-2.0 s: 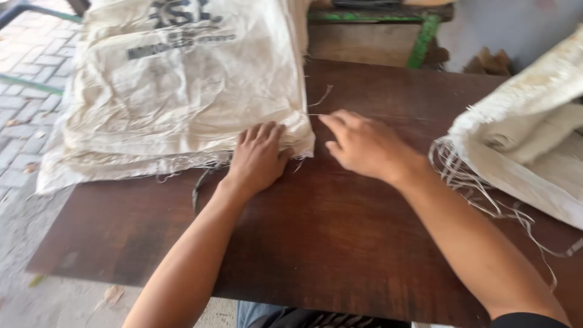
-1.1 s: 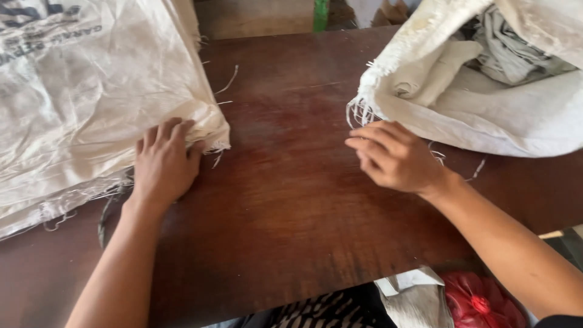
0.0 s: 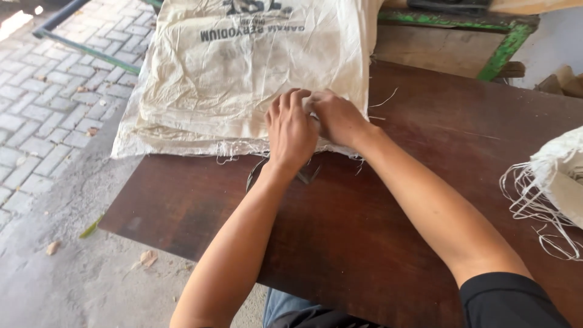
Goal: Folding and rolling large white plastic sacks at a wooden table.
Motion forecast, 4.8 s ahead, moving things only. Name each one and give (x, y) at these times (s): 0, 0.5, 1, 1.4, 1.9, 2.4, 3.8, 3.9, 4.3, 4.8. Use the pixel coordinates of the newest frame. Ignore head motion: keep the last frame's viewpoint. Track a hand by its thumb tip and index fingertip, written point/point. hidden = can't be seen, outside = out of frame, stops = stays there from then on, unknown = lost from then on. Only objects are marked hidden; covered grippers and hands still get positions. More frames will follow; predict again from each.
white woven plastic sack with printed logo: (260, 50) (257, 49) (259, 43) (285, 36) (318, 47) (334, 48) (338, 83) (332, 85) (335, 97) (333, 103)
left hand: (303, 117)/(304, 90) (316, 115)/(312, 92) (325, 113)/(322, 103) (327, 113)/(323, 102) (399, 190)/(401, 180) (350, 155)/(341, 137) (364, 155)/(370, 147) (363, 149)/(369, 143) (231, 78)/(226, 70) (179, 106)/(160, 106)
right hand: (310, 119)/(308, 117) (317, 126)/(307, 118) (336, 102)/(331, 95) (380, 74)/(382, 73) (471, 110)/(471, 108) (409, 195)/(405, 147) (414, 194)/(415, 166) (414, 201)/(413, 182) (422, 193)/(448, 190) (430, 200)/(463, 183)

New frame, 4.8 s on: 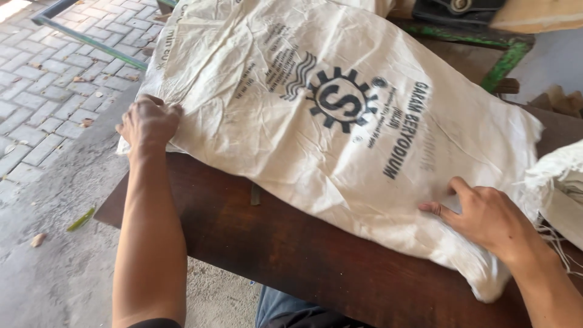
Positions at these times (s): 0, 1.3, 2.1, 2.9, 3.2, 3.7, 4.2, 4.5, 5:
white woven plastic sack with printed logo: (332, 114) (389, 164) (430, 167) (421, 174) (418, 174) (396, 164) (386, 162) stops
left hand: (177, 108)/(157, 107) (453, 91)/(455, 72) (406, 149)/(402, 118) (323, 106)/(311, 89) (342, 116)/(337, 97) (314, 119)/(304, 128) (304, 118)/(307, 121) (311, 126)/(296, 117) (308, 124)/(298, 107)
right hand: (424, 213)/(456, 198) (448, 180)/(446, 160) (518, 210)/(514, 183) (508, 185)/(514, 174) (480, 208)/(503, 174) (473, 189)/(513, 154) (490, 211)/(503, 179) (523, 190)/(543, 187) (423, 199)/(435, 151)

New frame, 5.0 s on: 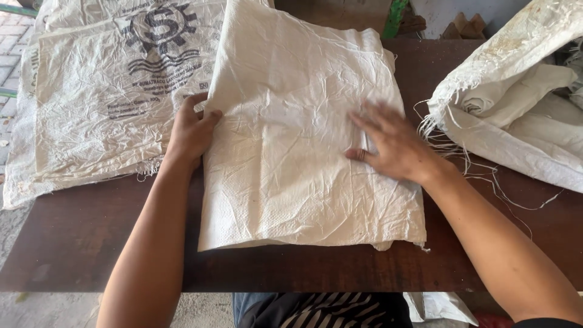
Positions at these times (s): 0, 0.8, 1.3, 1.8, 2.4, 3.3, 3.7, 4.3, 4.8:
white woven plastic sack with printed logo: (307, 132) (313, 135) (321, 138) (323, 138) (326, 149) (304, 67) (293, 90) (287, 92) (322, 88)
left hand: (219, 110)/(206, 95) (206, 118)/(225, 104) (208, 149)/(239, 114) (223, 140)/(238, 127) (241, 139)/(254, 130) (200, 88)/(196, 128) (203, 101)/(194, 109) (201, 107)/(192, 105) (290, 151)/(302, 134)
right hand: (346, 156)/(348, 107) (387, 131)/(372, 120) (389, 131)/(376, 120) (398, 122)/(386, 116) (393, 124)/(383, 117) (385, 108)/(390, 103) (375, 115)/(402, 79) (344, 151)/(349, 113) (335, 158)/(342, 116)

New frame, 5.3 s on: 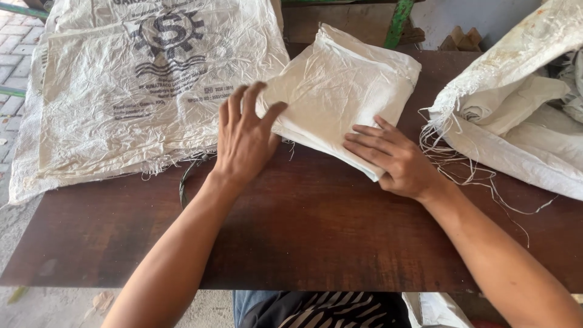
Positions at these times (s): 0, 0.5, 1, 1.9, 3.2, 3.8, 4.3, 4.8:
white woven plastic sack with printed logo: (339, 98) (346, 117) (353, 116) (349, 125) (350, 131) (349, 132) (349, 128) (348, 127)
left hand: (268, 128)/(279, 105) (294, 180)/(305, 165) (297, 175)/(300, 165) (300, 159)/(294, 154) (293, 188)/(293, 182) (295, 195)/(291, 187) (291, 177)/(291, 172) (302, 194)/(300, 172)
right hand: (382, 159)/(346, 147) (404, 199)/(383, 166) (406, 194)/(412, 180) (404, 191)/(411, 196) (408, 211)/(401, 195) (408, 211)/(404, 207) (409, 197)/(401, 188) (404, 194)/(403, 186)

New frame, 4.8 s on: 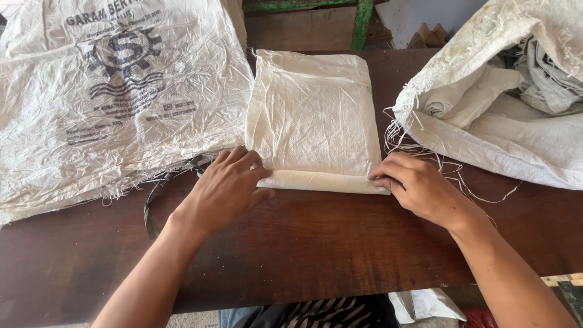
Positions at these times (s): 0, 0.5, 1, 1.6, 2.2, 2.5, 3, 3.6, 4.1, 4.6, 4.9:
white woven plastic sack with printed logo: (314, 125) (313, 117) (312, 116) (316, 130) (322, 130) (318, 125) (322, 126) (333, 148) (320, 148) (320, 145) (321, 152)
left hand: (273, 195)/(270, 173) (262, 165)/(264, 155) (272, 176)/(265, 158) (269, 167)/(266, 158) (279, 174)/(275, 163) (279, 162)/(272, 159) (281, 180)/(277, 150) (285, 189)/(283, 167) (276, 175)/(274, 162) (284, 196)/(275, 165) (280, 192)/(274, 174)
right hand: (374, 187)/(373, 180) (373, 187)/(367, 173) (372, 176)/(372, 170) (377, 183)/(375, 176) (386, 173)/(383, 163) (380, 190)/(382, 166) (385, 182)/(381, 172) (394, 196)/(387, 195) (386, 186)/(385, 178) (378, 190)/(378, 177) (382, 191)/(380, 185)

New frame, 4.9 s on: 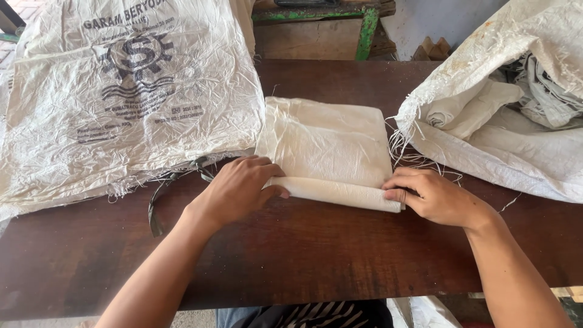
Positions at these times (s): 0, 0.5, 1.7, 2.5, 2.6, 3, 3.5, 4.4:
white woven plastic sack with printed logo: (326, 158) (324, 156) (322, 165) (319, 159) (323, 162) (320, 160) (317, 165) (316, 166)
left hand: (286, 195)/(281, 178) (281, 175)/(278, 168) (308, 202)/(302, 169) (319, 187)/(305, 167) (326, 204)/(307, 177) (331, 197)/(308, 177) (337, 196)/(309, 180) (332, 202)/(314, 171)
right hand: (385, 197)/(384, 192) (387, 217)/(381, 187) (382, 213)/(380, 199) (382, 200)/(378, 169) (389, 196)/(384, 170) (386, 178)/(392, 141) (393, 170)/(391, 148) (380, 183)/(374, 169)

